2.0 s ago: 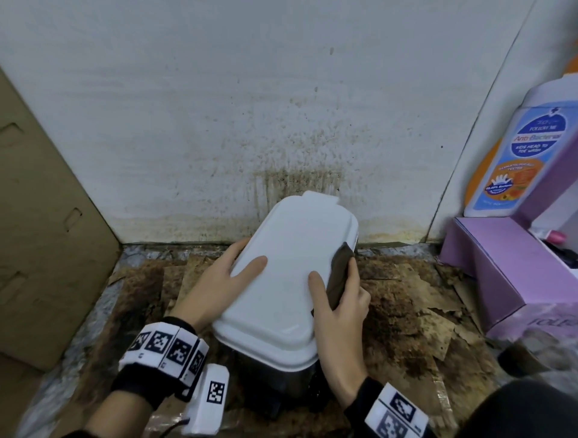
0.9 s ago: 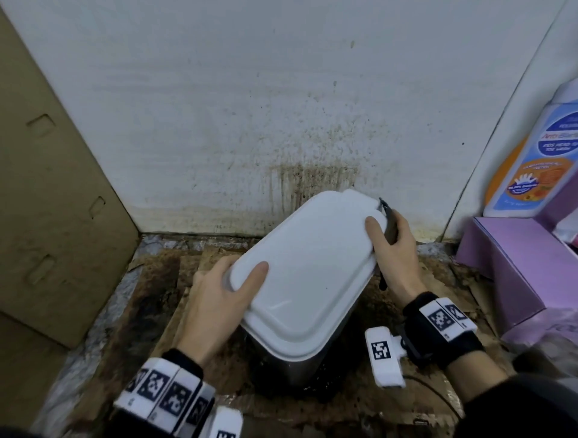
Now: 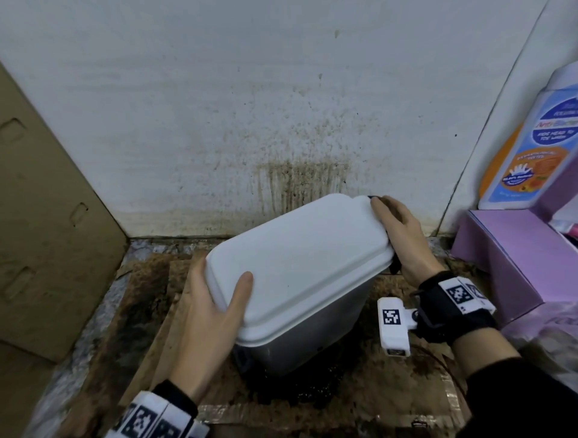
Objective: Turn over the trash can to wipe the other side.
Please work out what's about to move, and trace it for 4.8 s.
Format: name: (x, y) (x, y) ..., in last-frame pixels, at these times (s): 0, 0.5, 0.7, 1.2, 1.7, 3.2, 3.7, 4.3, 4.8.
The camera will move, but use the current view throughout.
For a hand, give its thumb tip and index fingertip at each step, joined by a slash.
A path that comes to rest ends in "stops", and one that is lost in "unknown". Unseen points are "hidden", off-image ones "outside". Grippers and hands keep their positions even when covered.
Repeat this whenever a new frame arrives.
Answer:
white lidded trash can: (300, 278) (302, 279) (302, 279) (296, 282) (301, 281) (239, 277) (227, 275) stops
dark brown wiping cloth: (394, 262) (411, 236) (415, 238) (345, 229) (278, 235) (311, 239) (255, 241) (309, 265) (253, 247)
left hand: (248, 276)/(217, 254) (229, 232)/(221, 210) (225, 232)/(223, 213) (216, 238)/(218, 217) (209, 239)/(218, 219) (290, 213)/(287, 181) (251, 208)/(253, 179) (238, 206)/(243, 181) (239, 207)/(244, 182)
right hand: (376, 199)/(379, 195) (408, 233)/(416, 225) (419, 240)/(414, 234) (317, 242)/(330, 219) (259, 262)/(265, 235) (327, 220)/(309, 210) (265, 227)/(265, 200) (316, 276)/(312, 256) (264, 233)/(261, 208)

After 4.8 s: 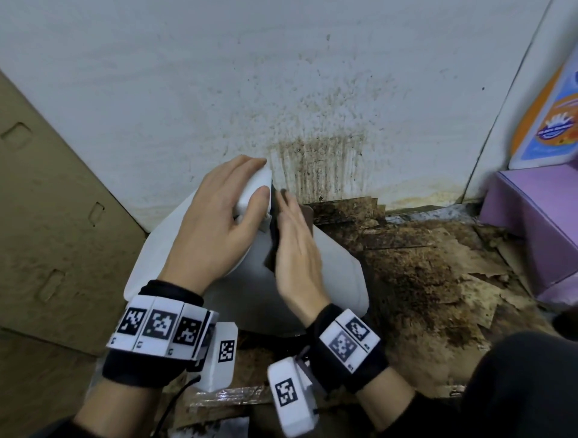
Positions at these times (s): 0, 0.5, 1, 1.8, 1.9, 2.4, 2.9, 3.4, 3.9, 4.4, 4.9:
dark brown wiping cloth: (276, 230) (342, 251) (279, 233) (302, 237) (279, 238) (298, 237) (341, 257) (287, 228) (334, 249) (291, 231) (331, 249)
left hand: (260, 189)/(261, 161) (252, 187)/(257, 162) (268, 190)/(268, 162) (263, 190)/(266, 164) (265, 190)/(266, 164) (242, 183)/(247, 160) (255, 187)/(259, 162) (242, 188)/(247, 163) (246, 187)/(249, 161) (252, 190)/(254, 162) (247, 188)/(251, 161)
right hand: (287, 215)/(281, 189) (350, 258)/(343, 240) (289, 211)/(280, 183) (316, 226)/(305, 206) (295, 210)/(286, 188) (310, 242)/(304, 216) (350, 259)/(348, 244) (297, 232)/(291, 206) (339, 247)/(334, 234) (302, 238)/(297, 209) (337, 255)/(336, 235)

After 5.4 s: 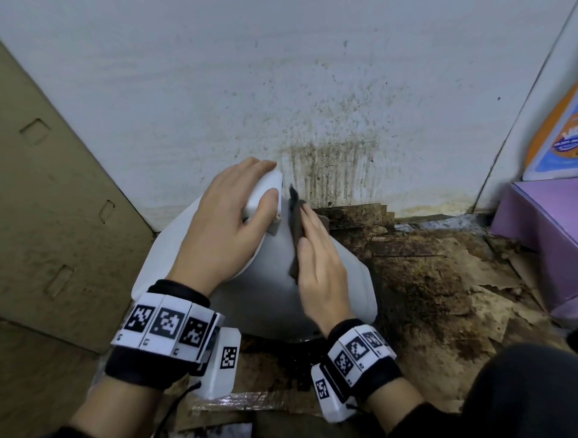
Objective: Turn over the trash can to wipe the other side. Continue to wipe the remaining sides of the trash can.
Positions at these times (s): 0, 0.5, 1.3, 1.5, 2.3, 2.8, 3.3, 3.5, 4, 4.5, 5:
white lidded trash can: (258, 268) (256, 266) (259, 268) (259, 268) (259, 264) (274, 266) (301, 264) (321, 267) (341, 268) (341, 270) (336, 267)
dark brown wiping cloth: (295, 230) (358, 267) (357, 265) (358, 269) (309, 212) (333, 194) (402, 198) (430, 203) (452, 215) (468, 259) (492, 233)
left hand: (270, 192)/(273, 165) (260, 189)/(265, 163) (264, 191)/(269, 165) (264, 190)/(269, 164) (279, 191)/(272, 149) (250, 164)/(269, 137) (215, 225)/(219, 209) (238, 237)/(226, 221) (281, 238)/(246, 211) (271, 216)/(248, 184) (256, 215)/(234, 205)
right hand: (307, 238)/(302, 208) (363, 274)/(361, 256) (355, 270)/(359, 254) (357, 277)/(362, 258) (320, 213)/(301, 198) (339, 189)/(329, 164) (396, 196)/(392, 179) (422, 197)/(419, 189) (425, 212)/(438, 198) (435, 244)/(464, 230) (500, 227)/(489, 220)

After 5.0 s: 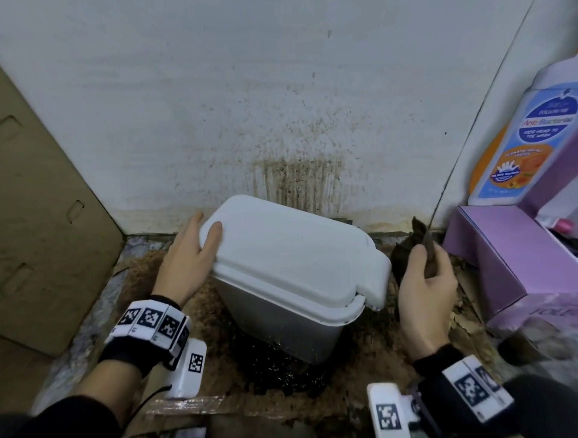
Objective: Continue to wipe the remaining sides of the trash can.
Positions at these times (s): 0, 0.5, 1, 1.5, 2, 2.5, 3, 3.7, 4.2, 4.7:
white lidded trash can: (291, 274) (292, 274) (292, 271) (298, 273) (288, 279) (270, 284) (237, 281) (235, 277) (229, 276) (229, 278)
dark brown wiping cloth: (415, 248) (353, 222) (358, 231) (360, 273) (351, 271) (321, 262) (300, 286) (309, 321) (256, 289) (305, 321)
left hand: (218, 223)/(201, 212) (275, 257)/(199, 238) (271, 256)/(208, 233) (271, 227)/(258, 206) (254, 236)/(250, 211) (269, 249)/(266, 223) (256, 257)/(237, 224) (246, 260)/(227, 217) (240, 260)/(222, 219) (239, 259)/(220, 219)
right hand: (422, 244)/(414, 238) (345, 222)/(335, 214) (340, 236)/(338, 217) (335, 264)/(360, 245) (341, 267)/(358, 243) (316, 271)/(315, 251) (306, 275)/(311, 256) (311, 329)/(313, 312) (266, 289)/(264, 259) (308, 327)/(310, 310)

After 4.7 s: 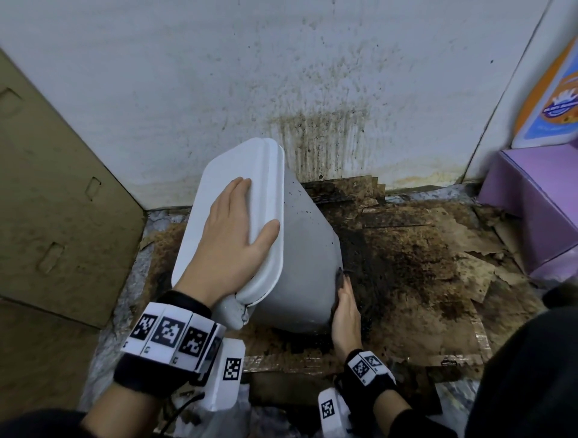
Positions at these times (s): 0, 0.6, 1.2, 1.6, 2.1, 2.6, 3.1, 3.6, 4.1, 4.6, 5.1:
white lidded trash can: (264, 240) (259, 241) (257, 237) (266, 233) (263, 232) (257, 233) (256, 234) (253, 236) (256, 236) stops
dark brown wiping cloth: (339, 282) (286, 252) (302, 228) (332, 252) (287, 203) (330, 248) (295, 226) (310, 246) (286, 246) (341, 286) (284, 233)
left hand: (273, 220)/(246, 178) (268, 219)/(244, 178) (265, 219)/(242, 177) (271, 218)/(249, 176) (267, 219)/(246, 175) (252, 217)/(234, 176) (255, 218)/(235, 176) (246, 220)/(228, 180) (255, 218)/(234, 178) (258, 219)/(237, 180) (263, 218)/(240, 178)
right hand: (343, 288)/(343, 271) (294, 254)/(290, 220) (303, 213)/(304, 191) (334, 239)/(337, 229) (283, 174)/(282, 157) (330, 222)/(333, 221) (298, 200)/(294, 185) (310, 250)/(314, 226) (294, 254)/(287, 223) (345, 294)/(347, 279) (287, 206)/(284, 185)

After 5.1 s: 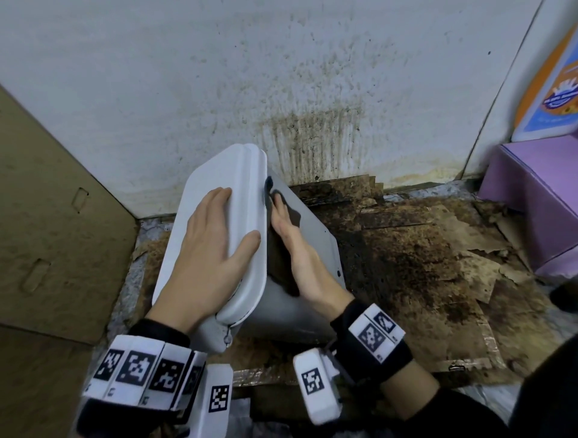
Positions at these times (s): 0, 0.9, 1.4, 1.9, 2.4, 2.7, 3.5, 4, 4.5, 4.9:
white lidded trash can: (251, 247) (254, 245) (252, 247) (248, 247) (246, 252) (248, 252) (250, 253) (260, 249) (304, 254) (315, 253)
dark brown wiping cloth: (278, 244) (306, 233) (329, 256) (276, 226) (332, 281) (275, 261) (335, 272) (315, 206) (369, 207) (383, 215)
left hand: (255, 231)/(229, 187) (262, 232)/(238, 185) (260, 232)/(237, 186) (254, 231)/(229, 186) (250, 232)/(227, 187) (251, 232)/(228, 188) (261, 232)/(236, 186) (308, 213)/(274, 174) (243, 221)/(229, 206) (302, 244)/(262, 230)
right hand: (280, 216)/(276, 192) (306, 216)/(308, 198) (326, 242)/(331, 229) (273, 213)/(271, 184) (331, 286)/(338, 265) (284, 260)/(279, 226) (336, 287)/(337, 269) (321, 217)/(315, 190) (356, 213)/(363, 186) (342, 223)/(367, 184)

